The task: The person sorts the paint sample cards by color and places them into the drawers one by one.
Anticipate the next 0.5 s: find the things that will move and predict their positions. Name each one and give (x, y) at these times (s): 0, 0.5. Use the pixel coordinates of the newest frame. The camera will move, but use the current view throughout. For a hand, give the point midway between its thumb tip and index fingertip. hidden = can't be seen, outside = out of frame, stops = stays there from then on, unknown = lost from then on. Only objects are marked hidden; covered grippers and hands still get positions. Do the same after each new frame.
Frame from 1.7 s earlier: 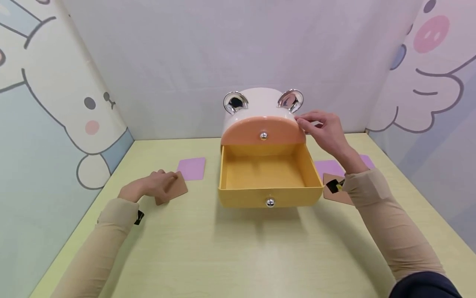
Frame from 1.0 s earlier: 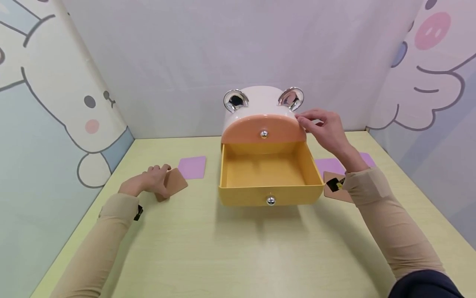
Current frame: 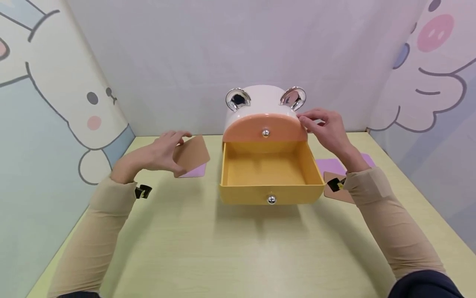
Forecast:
brown paint sample card: (191, 155) (222, 152)
left hand: (185, 154) (217, 155)

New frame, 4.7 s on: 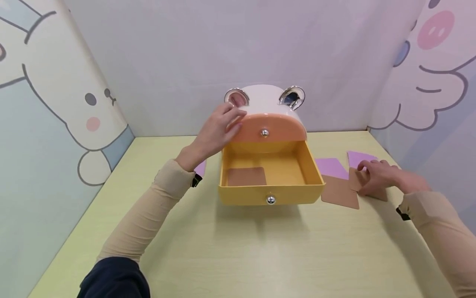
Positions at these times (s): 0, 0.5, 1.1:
brown paint sample card: (367, 184) (367, 181) (357, 173)
right hand: (363, 183) (365, 180) (359, 174)

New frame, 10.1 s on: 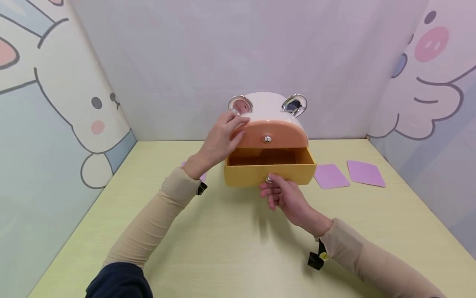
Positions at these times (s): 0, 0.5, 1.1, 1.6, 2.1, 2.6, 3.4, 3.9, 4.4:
yellow drawer: (269, 167) (268, 163) (266, 159) stops
gray drawer: hidden hidden (264, 175) (264, 175) (265, 175) (264, 176) (265, 179) (267, 185) (268, 190)
right hand: (265, 183) (263, 174) (262, 165) (261, 171) (260, 182) (260, 184) (261, 191) (264, 207) (266, 220)

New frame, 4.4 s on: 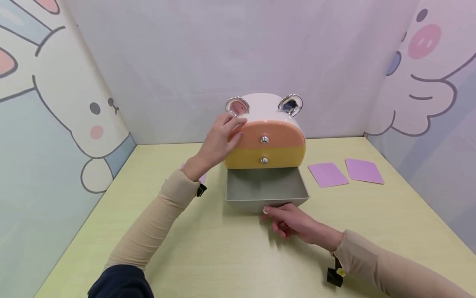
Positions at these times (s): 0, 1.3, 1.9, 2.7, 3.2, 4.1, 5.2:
purple paint sample card: (328, 175) (326, 174) (328, 176) (330, 175) (320, 178) (292, 180) (264, 187)
right hand: (265, 220) (328, 175) (326, 174) (331, 178) (321, 184) (294, 188) (291, 180)

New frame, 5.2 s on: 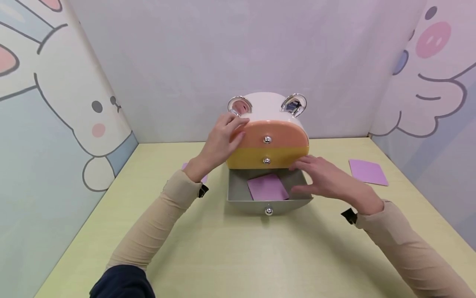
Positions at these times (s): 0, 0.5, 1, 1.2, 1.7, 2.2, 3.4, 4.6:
purple paint sample card: (368, 172) (368, 172) (365, 171) (364, 170) (365, 172) (366, 173) (350, 167) (319, 177)
right hand: (294, 181) (362, 165) (369, 167) (368, 166) (372, 166) (373, 167) (351, 164) (317, 185)

